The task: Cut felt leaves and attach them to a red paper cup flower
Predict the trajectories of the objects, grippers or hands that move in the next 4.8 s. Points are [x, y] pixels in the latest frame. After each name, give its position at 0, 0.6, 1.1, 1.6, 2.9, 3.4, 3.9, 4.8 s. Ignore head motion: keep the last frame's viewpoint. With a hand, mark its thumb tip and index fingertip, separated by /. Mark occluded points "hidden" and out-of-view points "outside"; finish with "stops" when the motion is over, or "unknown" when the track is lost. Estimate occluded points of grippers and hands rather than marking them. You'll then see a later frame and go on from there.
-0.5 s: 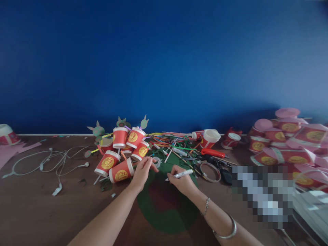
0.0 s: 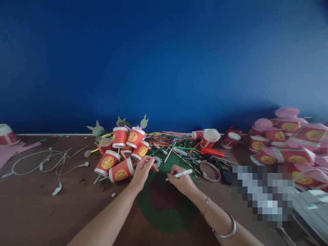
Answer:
left hand: [153, 158]/[154, 163] [150, 157]/[150, 168] [153, 159]/[153, 165] [153, 158]/[153, 172] [154, 160]/[154, 165] [153, 158]/[154, 167] [152, 158]/[152, 171] [153, 159]/[153, 163]

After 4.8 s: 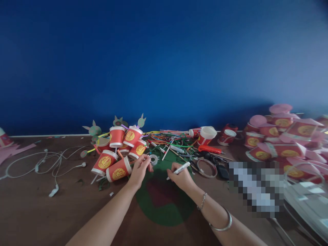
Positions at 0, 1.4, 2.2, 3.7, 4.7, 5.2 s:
left hand: [151, 158]/[150, 162] [150, 158]/[149, 164] [150, 157]/[150, 169] [150, 158]/[149, 163] [150, 158]/[149, 164] [151, 157]/[151, 171]

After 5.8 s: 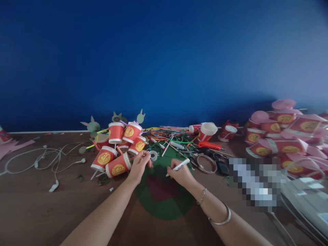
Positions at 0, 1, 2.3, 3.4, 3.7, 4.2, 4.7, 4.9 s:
white marker with purple band: [178, 167] [178, 167] [178, 167] [183, 160] [183, 166] [182, 167] [182, 168] [185, 164]
left hand: [150, 154]/[150, 158] [150, 153]/[150, 162] [150, 153]/[149, 164] [149, 152]/[150, 167] [148, 152]/[150, 164] [149, 153]/[149, 159] stops
right hand: [168, 168]/[174, 171] [168, 168]/[173, 171] [168, 167]/[173, 171] [172, 161]/[176, 166] [172, 168]/[177, 171] [171, 169]/[176, 172] [171, 170]/[177, 173] [173, 166]/[178, 169]

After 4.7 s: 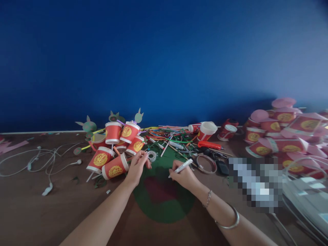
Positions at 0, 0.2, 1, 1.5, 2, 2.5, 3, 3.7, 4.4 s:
white marker with purple band: [181, 168] [184, 164] [177, 171] [176, 172] [184, 164] [190, 159] [192, 160] [194, 161] [197, 165]
right hand: [170, 171]/[176, 174] [172, 166]/[177, 170] [166, 171]/[170, 175] [167, 172]/[170, 176] [172, 164]/[177, 168] [182, 154]/[183, 159] [186, 152]/[183, 158] [182, 154]/[181, 160] [187, 153]/[180, 155]

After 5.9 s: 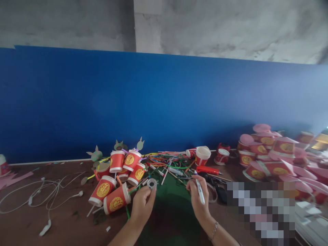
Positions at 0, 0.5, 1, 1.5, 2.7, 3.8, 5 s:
white marker with purple band: [200, 191] [201, 190] [196, 194] [208, 183] [182, 169] [176, 186] [148, 180]
left hand: [154, 189]/[149, 203] [155, 191]/[152, 202] [179, 228]/[168, 228] [164, 206]/[166, 207] [154, 192]/[153, 193] [167, 208]/[168, 212] [148, 190]/[146, 199]
right hand: [191, 182]/[192, 179] [192, 181]/[194, 177] [186, 186]/[186, 184] [200, 176]/[202, 173] [184, 174]/[178, 164] [173, 181]/[169, 180] [146, 186]/[144, 182]

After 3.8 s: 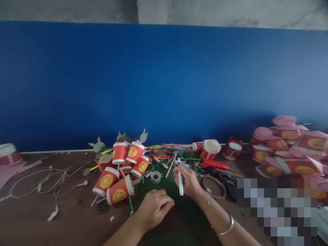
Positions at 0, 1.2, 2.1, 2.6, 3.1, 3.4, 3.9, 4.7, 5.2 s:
white marker with purple band: [180, 180] [151, 172] [179, 177] [174, 181] [174, 181] [170, 170] hidden hidden hidden
small white marker cap: hidden hidden [152, 179] [156, 183] [159, 184] [154, 169] hidden hidden hidden
black-handled scissors: [196, 173] [196, 173] [196, 173] [196, 173] [196, 173] [196, 173] [195, 177] [197, 175] [212, 190]
dark red felt piece: [170, 222] [170, 222] [170, 222] [170, 222] [170, 222] [170, 222] [170, 222] [170, 222] [162, 223]
left hand: [171, 202]/[172, 206] [151, 184]/[149, 193] [147, 176]/[151, 188] [153, 177]/[153, 194] [156, 182]/[155, 192] [146, 174]/[148, 184] [171, 203]/[172, 197] [168, 208]/[171, 209] [180, 223]/[178, 217]
right hand: [177, 175]/[173, 174] [149, 179]/[147, 174] [177, 169]/[168, 174] [171, 174]/[163, 185] [170, 174]/[170, 196] [167, 165]/[167, 178] [197, 176]/[196, 170] [206, 178]/[197, 170] [214, 198]/[213, 197]

